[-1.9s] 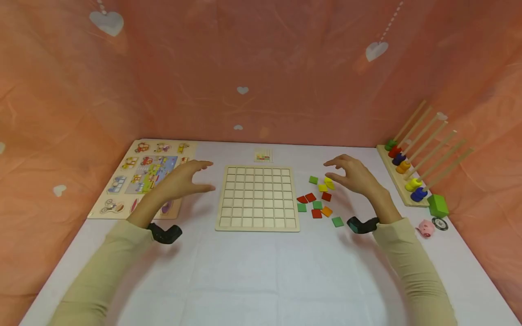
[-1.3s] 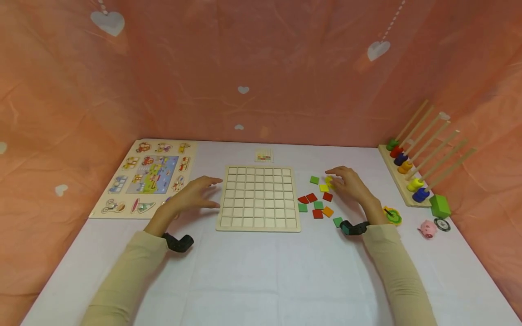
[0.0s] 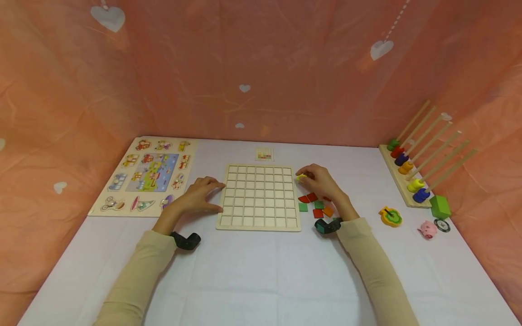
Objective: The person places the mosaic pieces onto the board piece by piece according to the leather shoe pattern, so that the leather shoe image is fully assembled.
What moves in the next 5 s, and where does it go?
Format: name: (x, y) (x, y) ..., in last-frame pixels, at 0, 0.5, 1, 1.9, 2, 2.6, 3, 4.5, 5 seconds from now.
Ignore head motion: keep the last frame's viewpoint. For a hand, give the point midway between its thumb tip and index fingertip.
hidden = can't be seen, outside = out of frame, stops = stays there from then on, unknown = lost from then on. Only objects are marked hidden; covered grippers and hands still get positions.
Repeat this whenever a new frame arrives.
yellow quarter-circle tile: (301, 177) (253, 185) (240, 190) stops
yellow quarter-circle tile: (331, 188) (331, 188) (331, 188) (331, 188) (331, 188) (330, 188) (330, 188) (324, 181) (276, 186)
right hand: (295, 178) (250, 182) (236, 187) (249, 180) (259, 179) (313, 181) (326, 187) (318, 183) (270, 187)

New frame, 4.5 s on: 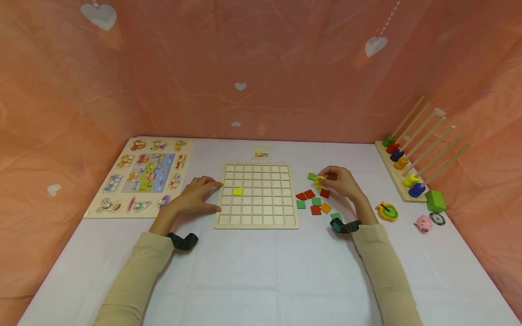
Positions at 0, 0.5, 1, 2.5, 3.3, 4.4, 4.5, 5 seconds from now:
yellow quarter-circle tile: (321, 178) (274, 184) (256, 190) stops
orange square tile: (326, 208) (326, 208) (326, 208) (326, 208) (326, 208) (313, 197) (301, 194) (259, 194)
right hand: (315, 180) (268, 185) (252, 188) (255, 188) (316, 200) (309, 200) (300, 198) (256, 196)

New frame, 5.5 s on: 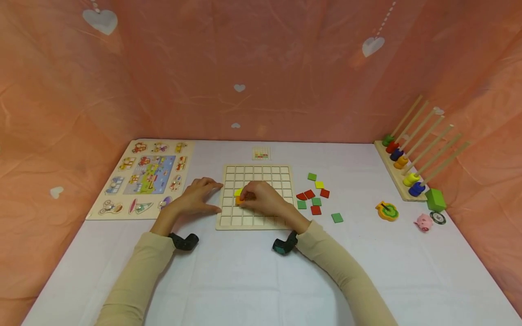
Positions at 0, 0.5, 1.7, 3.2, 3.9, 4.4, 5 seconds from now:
yellow square tile: (320, 185) (320, 185) hidden (286, 181) (248, 201) stops
right hand: (237, 203) (235, 204) (301, 180) (282, 183) (244, 202) (245, 203) (269, 184)

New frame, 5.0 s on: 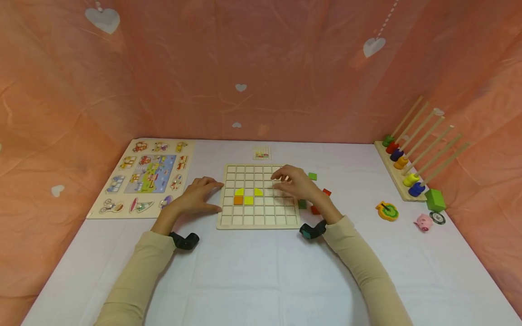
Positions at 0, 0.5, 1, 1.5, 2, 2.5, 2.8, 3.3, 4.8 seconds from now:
light green square tile: (312, 177) (312, 177) (312, 176) (310, 173) (279, 180) (251, 200) (241, 208) stops
right hand: (270, 183) (305, 175) (308, 176) (305, 173) (274, 181) (247, 200) (236, 210) (234, 214) (315, 200)

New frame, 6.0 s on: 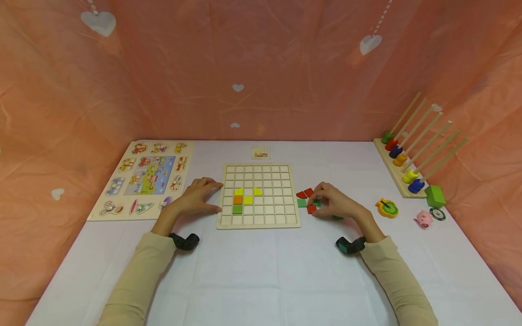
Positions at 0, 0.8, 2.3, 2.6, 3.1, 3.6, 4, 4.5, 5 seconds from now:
red square tile: (312, 208) (259, 206) (248, 209) stops
red square tile: (308, 192) (308, 192) hidden hidden (309, 193) (300, 188) (270, 194) (257, 208) (257, 209)
right hand: (308, 211) (255, 208) (286, 188) (301, 189) (304, 195) (296, 190) (265, 198) (253, 210) (255, 211)

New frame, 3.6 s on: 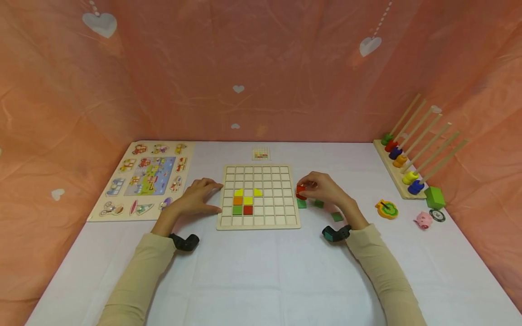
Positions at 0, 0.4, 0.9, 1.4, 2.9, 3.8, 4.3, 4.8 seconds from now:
red square tile: (300, 189) (270, 195) (257, 209) stops
teal green square tile: (319, 204) (319, 204) (319, 204) (319, 204) (318, 202) (272, 208) stops
right hand: (296, 191) (265, 199) (253, 211) (255, 212) (314, 202) (268, 209) (265, 213) (280, 204)

